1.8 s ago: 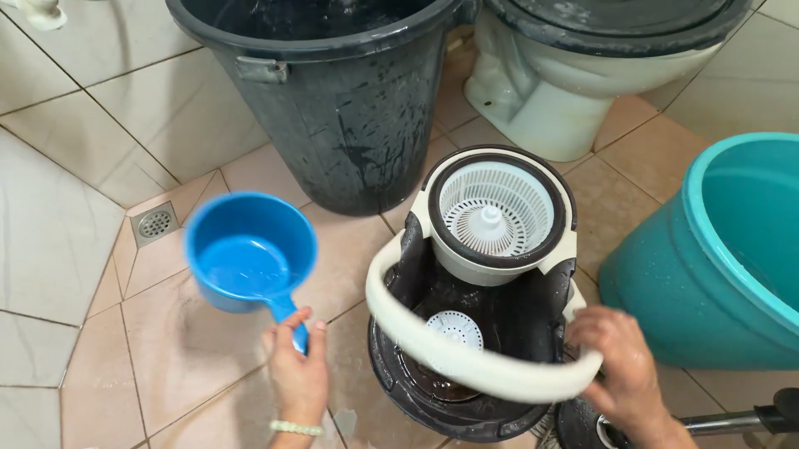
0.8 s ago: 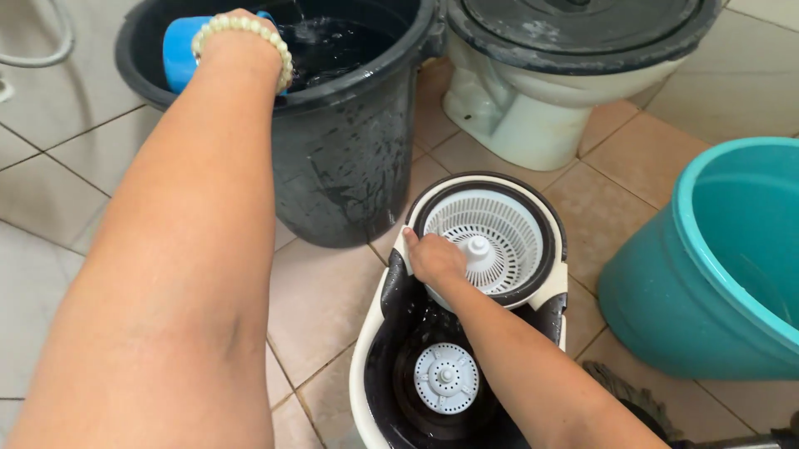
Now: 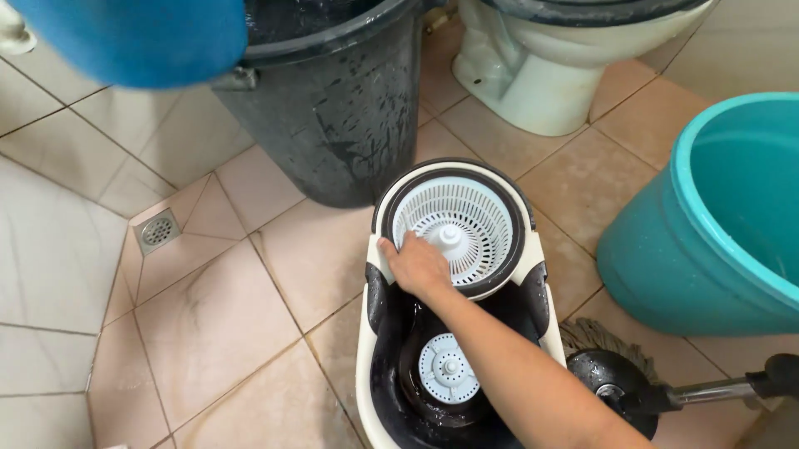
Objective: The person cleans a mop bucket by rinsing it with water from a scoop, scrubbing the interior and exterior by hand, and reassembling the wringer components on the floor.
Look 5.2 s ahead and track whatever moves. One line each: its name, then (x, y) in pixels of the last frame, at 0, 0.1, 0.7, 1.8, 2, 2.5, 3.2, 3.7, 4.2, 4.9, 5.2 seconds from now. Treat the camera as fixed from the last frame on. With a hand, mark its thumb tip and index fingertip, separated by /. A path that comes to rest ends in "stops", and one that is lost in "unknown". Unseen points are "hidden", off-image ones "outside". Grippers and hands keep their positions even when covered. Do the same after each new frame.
blue plastic water scoop: (137, 37) (134, 67) (305, 273) (359, 194) (405, 176) (393, 179) (384, 162) (454, 147) (464, 152) (527, 164) (556, 176)
black and white spin mop bucket: (456, 306) (457, 305) (462, 309) (460, 309) (460, 305) (458, 301) (466, 302) (463, 303) (452, 302) (452, 285) (447, 282)
left hand: (173, 64)/(132, 33) (173, 110)/(133, 76) (254, 367)/(228, 340) (389, 287)/(380, 256) (416, 249)/(404, 217) (389, 250)/(365, 222) (393, 267)/(377, 241) (457, 227)/(443, 200) (469, 239)/(460, 215) (502, 289)/(492, 264) (525, 304)/(516, 280)
right hand: (384, 243)/(408, 243) (385, 239)/(407, 230) (377, 267)/(361, 231) (399, 218)/(390, 188) (474, 156)/(487, 157) (514, 159)/(524, 165) (460, 194)/(453, 185) (481, 196)/(508, 158) (487, 200)/(517, 168) (554, 233)/(556, 212) (578, 204)/(566, 216)

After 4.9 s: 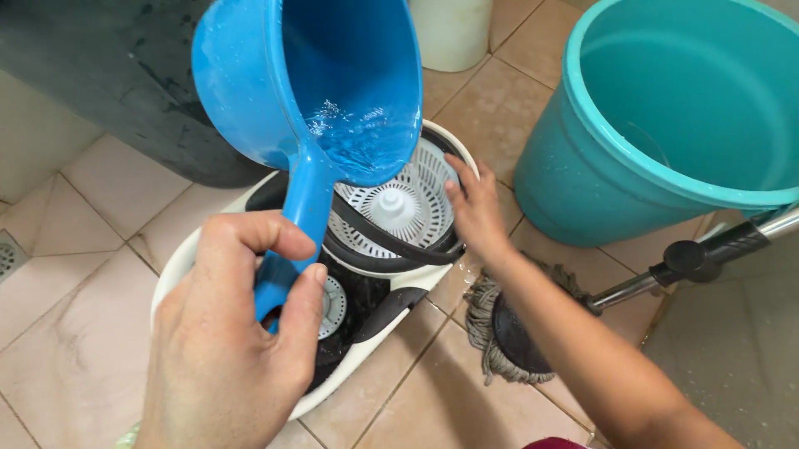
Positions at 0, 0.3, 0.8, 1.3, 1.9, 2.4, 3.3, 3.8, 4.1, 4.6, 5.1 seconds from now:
blue plastic water scoop: (312, 94) (357, 107) (385, 144) (366, 124) (356, 131) (289, 164) (266, 183) (262, 184) (283, 169) (305, 159) (303, 136)
black and white spin mop bucket: (350, 262) (355, 258) (303, 252) (346, 267) (353, 271) (334, 283) (346, 266) (350, 263) stops
left hand: (320, 272)/(287, 243) (353, 285)/(330, 258) (377, 296)/(375, 273) (359, 282)/(351, 255) (294, 297)/(240, 267) (238, 384)/(229, 362) (242, 343)/(186, 306) (245, 343)/(193, 305) (294, 326)/(300, 292) (306, 298)/(288, 263) (336, 279)/(351, 240)
right hand: (449, 184)/(450, 160) (476, 149)/(471, 165) (462, 157)/(442, 186) (449, 152)/(426, 174) (426, 259)/(434, 201) (403, 243)/(458, 200) (406, 224)/(418, 187) (413, 196)/(418, 200) (430, 170)/(414, 198) (430, 146)/(400, 159) (416, 136)/(416, 165)

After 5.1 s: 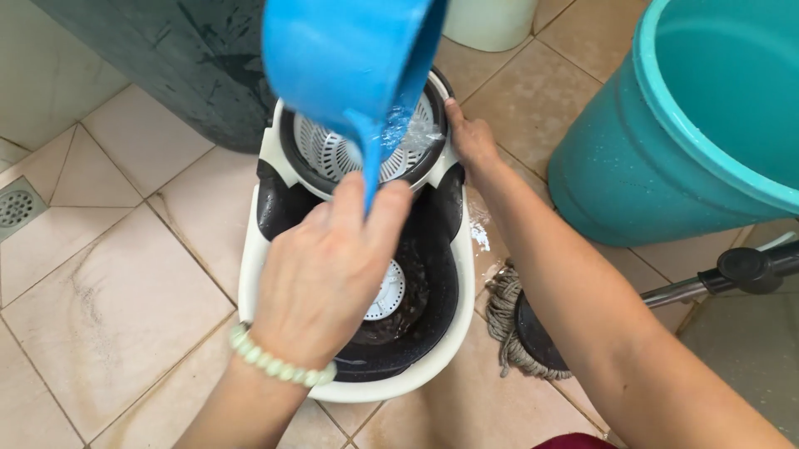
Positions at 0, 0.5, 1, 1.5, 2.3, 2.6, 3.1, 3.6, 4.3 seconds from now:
blue plastic water scoop: (353, 69) (268, 6) outside outside (165, 152) (229, 261) (297, 379) (4, 404) (121, 305)
black and white spin mop bucket: (368, 224) (372, 212) (351, 207) (343, 207) (373, 220) (369, 204) (397, 229) (387, 192) (388, 222)
left hand: (371, 229)/(392, 189) (273, 214)/(262, 168) outside outside (202, 329)/(169, 280) outside outside outside outside
right hand: (449, 103)/(444, 135) (399, 205)/(422, 170) (377, 201)/(386, 163) (370, 213)/(383, 184) (334, 232)/(347, 213) (307, 208)/(310, 198) (379, 386)/(371, 372) (397, 371)/(379, 339) (442, 213)/(473, 213)

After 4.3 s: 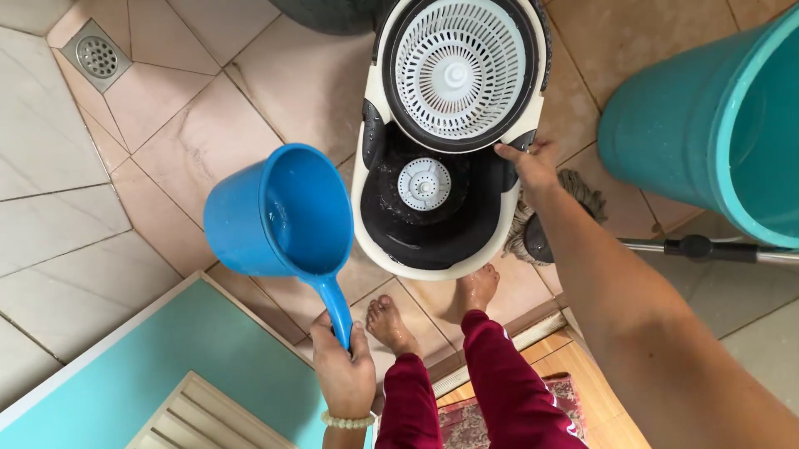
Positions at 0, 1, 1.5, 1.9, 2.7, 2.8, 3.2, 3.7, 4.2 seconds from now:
blue plastic water scoop: (282, 217) (219, 195) (243, 149) (307, 186) (222, 191) (200, 177) outside outside outside
black and white spin mop bucket: (446, 140) outside outside hidden (502, 112) (497, 107) (494, 99) (540, 57) (540, 57)
left hand: (358, 326)/(336, 312) (310, 331)/(289, 318) (335, 318)/(310, 296) (371, 295)/(351, 270) (298, 326)/(281, 311) (286, 318)/(268, 304) (22, 49)/outside outside outside
right hand: (495, 148)/(520, 143) (604, 143)/(644, 144) (622, 65)/(680, 75) (635, 82)/(697, 81) (515, 183)/(535, 168) (515, 176)/(538, 166) (530, 157)/(521, 158) (468, 120)/(491, 116) outside/(366, 2)

